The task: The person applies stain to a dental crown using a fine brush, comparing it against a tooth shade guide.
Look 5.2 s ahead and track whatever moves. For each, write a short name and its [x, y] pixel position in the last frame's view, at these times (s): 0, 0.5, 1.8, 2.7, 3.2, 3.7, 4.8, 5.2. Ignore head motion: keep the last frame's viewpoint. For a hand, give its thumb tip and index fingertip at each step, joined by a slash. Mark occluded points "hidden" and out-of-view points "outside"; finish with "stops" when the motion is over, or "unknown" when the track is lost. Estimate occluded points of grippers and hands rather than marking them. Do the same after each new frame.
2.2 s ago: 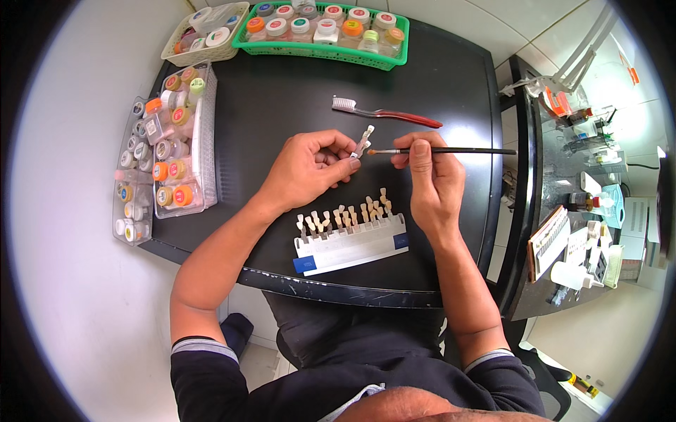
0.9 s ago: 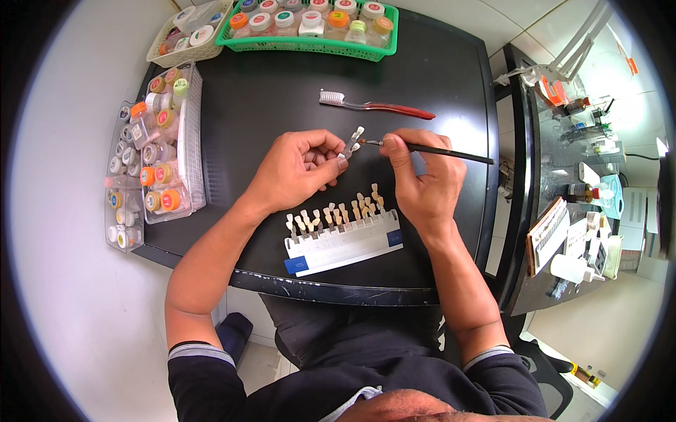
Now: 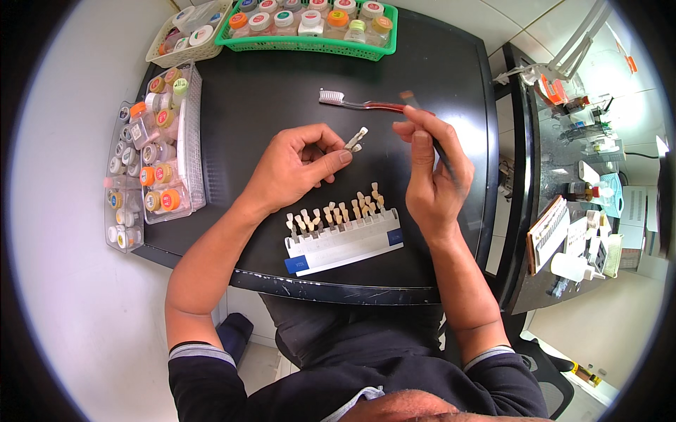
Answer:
fine black-handled brush: [436, 146] [403, 159] [435, 152] [433, 149] [440, 147] stops
right hand: [405, 131]/[405, 123] [379, 146]/[376, 137] [388, 137]/[395, 138] [392, 136]/[398, 137] [398, 133]/[404, 136] [400, 132]/[406, 135] [394, 135]/[402, 137] [394, 136]/[403, 138]

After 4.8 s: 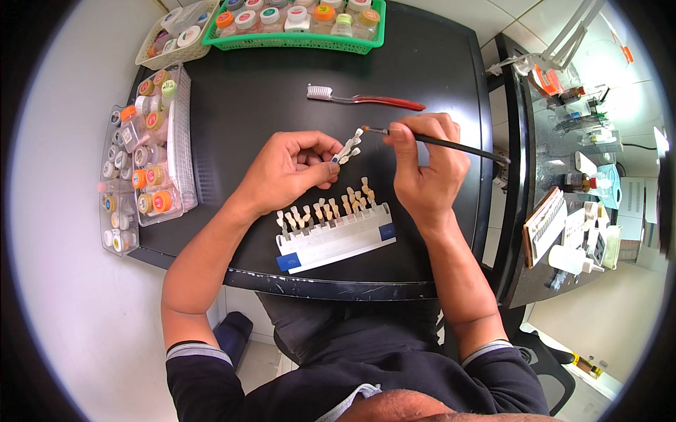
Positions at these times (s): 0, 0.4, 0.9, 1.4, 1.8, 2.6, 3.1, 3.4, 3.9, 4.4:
fine black-handled brush: [435, 140] [435, 141] [431, 148] [422, 152] [427, 143] [422, 139] [415, 140] [435, 133] [401, 150] [395, 154]
left hand: [337, 170]/[344, 158] [337, 170]/[344, 158] [338, 169]/[344, 157] [326, 166]/[330, 154] [327, 169]/[332, 157] [330, 169]/[336, 158] [332, 169]/[336, 158] [332, 168]/[336, 156] [336, 162]/[341, 149] [342, 182]/[348, 172]
right hand: [383, 129]/[392, 131] [383, 130]/[392, 131] [385, 131]/[393, 133] [370, 138]/[381, 138] [375, 132]/[385, 135] [374, 133]/[383, 135] [376, 133]/[383, 137] [390, 123]/[397, 124] [376, 136]/[374, 128] [366, 139]/[369, 131]

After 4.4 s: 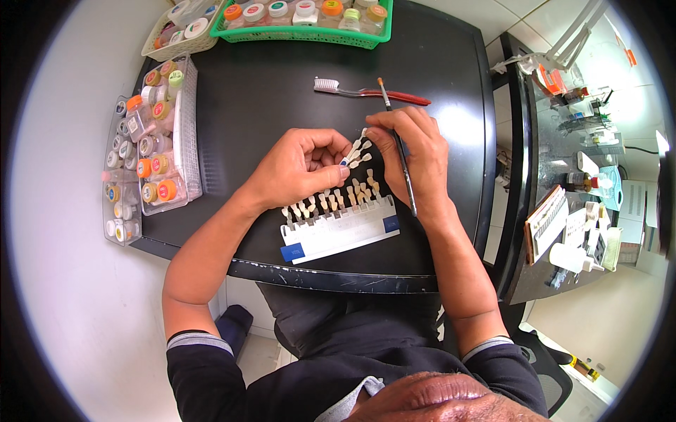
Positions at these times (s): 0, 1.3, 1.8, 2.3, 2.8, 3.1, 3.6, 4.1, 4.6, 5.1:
fine black-handled brush: [400, 147] [418, 142] [423, 139] [417, 142] [430, 133] [436, 134] [432, 142] [400, 146] [400, 147] [389, 141]
tooth shade tab cluster: [356, 151] [334, 120] [338, 124] [343, 135] [345, 138] [346, 139] [347, 141] [347, 116] [346, 121] [352, 143]
left hand: [348, 174]/[353, 164] [339, 141]/[340, 140] [341, 148]/[344, 142] [341, 154]/[348, 151] [343, 159]/[349, 155] [343, 162]/[348, 158] [343, 163]/[349, 158] [341, 140]/[347, 119] [338, 139]/[345, 128] [341, 143]/[349, 140]
right hand: [372, 131]/[375, 124] [380, 127]/[382, 126] [378, 127]/[381, 129] [373, 129]/[378, 127] [380, 125]/[383, 125] [385, 122]/[388, 122] [383, 126]/[385, 124] [368, 136]/[373, 122] [371, 134]/[376, 125] [362, 147]/[359, 123]

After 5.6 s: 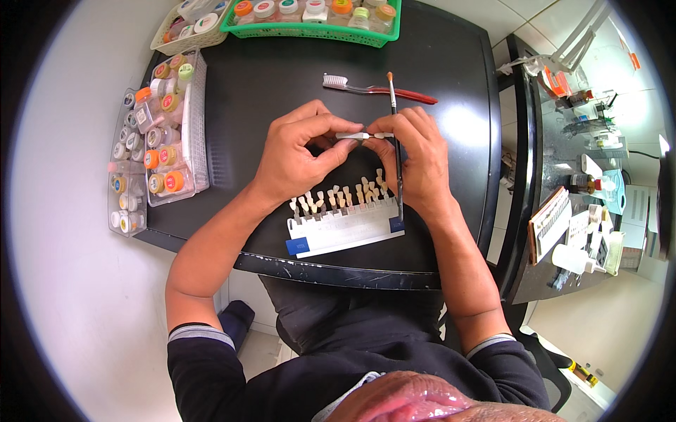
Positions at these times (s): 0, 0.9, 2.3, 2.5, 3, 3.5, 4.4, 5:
fine black-handled brush: [397, 145] [402, 140] [413, 246] [408, 243] [407, 246] stops
tooth shade tab cluster: [361, 136] [357, 153] [247, 254] [254, 254] [265, 250] [263, 265] [270, 272] [270, 272]
left hand: [349, 145]/[358, 127] [345, 134]/[355, 120] [262, 209]/[253, 193] [273, 209]/[264, 200] [283, 209]/[274, 203] [303, 249]/[283, 218] [308, 249]/[282, 226] [313, 239]/[273, 195]
right hand: [371, 140]/[376, 132] [375, 132]/[378, 123] [394, 241]/[390, 227] [392, 239]/[383, 226] stops

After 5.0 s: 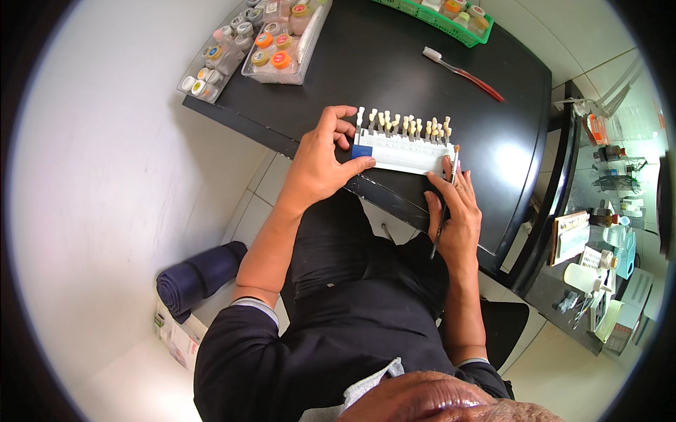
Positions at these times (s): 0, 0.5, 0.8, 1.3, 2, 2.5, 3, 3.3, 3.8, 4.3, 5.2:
fine black-handled brush: [447, 202] [484, 168] [427, 115] [410, 117] [460, 57] [473, 30] [454, 38] [455, 40] [481, 14] [473, 15] [479, 14]
tooth shade tab cluster: [372, 120] [372, 120] [372, 120] [380, 123] [409, 64] [437, 9] [430, 19] [429, 20] [420, 20] stops
white and blue shade guide holder: [402, 155] [413, 160] [413, 162] [412, 162] [414, 130] stops
left hand: [373, 163]/[356, 112] [380, 159]/[374, 118] [382, 160]/[380, 129] [382, 158]/[377, 128] [380, 131]/[364, 109] [424, 30]/[425, 28] [422, 43]/[421, 43] [423, 49]/[420, 48] [416, 40]/[422, 40] [418, 41]/[423, 42] [416, 41]/[422, 46]
right hand: [434, 191]/[433, 174] [464, 149]/[466, 141] [401, 118]/[406, 108] [393, 121]/[397, 114] [426, 53]/[430, 59] [442, 16]/[444, 18] [423, 32]/[425, 36] [421, 34]/[428, 39] [458, 3]/[454, 15] [448, 4]/[452, 11] [456, 1]/[459, 9]

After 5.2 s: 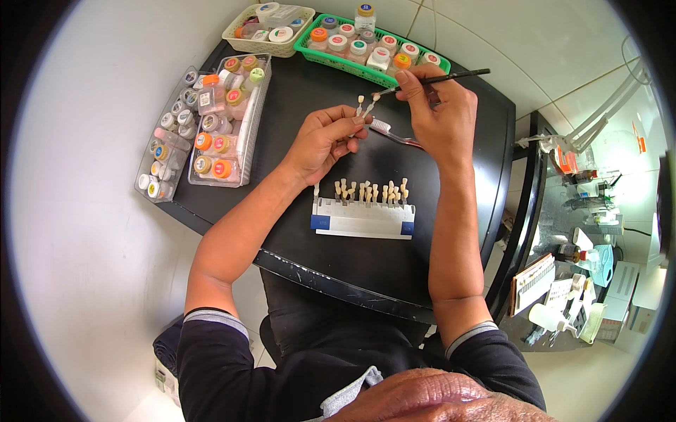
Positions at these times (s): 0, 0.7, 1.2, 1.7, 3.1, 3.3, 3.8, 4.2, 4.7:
fine black-handled brush: [431, 80] [441, 78] [430, 80] [427, 81] [445, 77] [441, 78] [443, 77] [447, 78] [450, 76]
left hand: [359, 118]/[367, 121] [364, 124]/[370, 123] [366, 127]/[374, 128] [368, 131]/[374, 130] [355, 123]/[370, 105] [357, 122]/[374, 104] stops
right hand: [403, 69]/[407, 75] [405, 70]/[409, 71] [397, 72]/[399, 79] [396, 74]/[399, 81] [423, 61]/[418, 73] [418, 66]/[413, 79] [417, 67]/[415, 78] [418, 68]/[416, 76] [419, 66]/[423, 75]

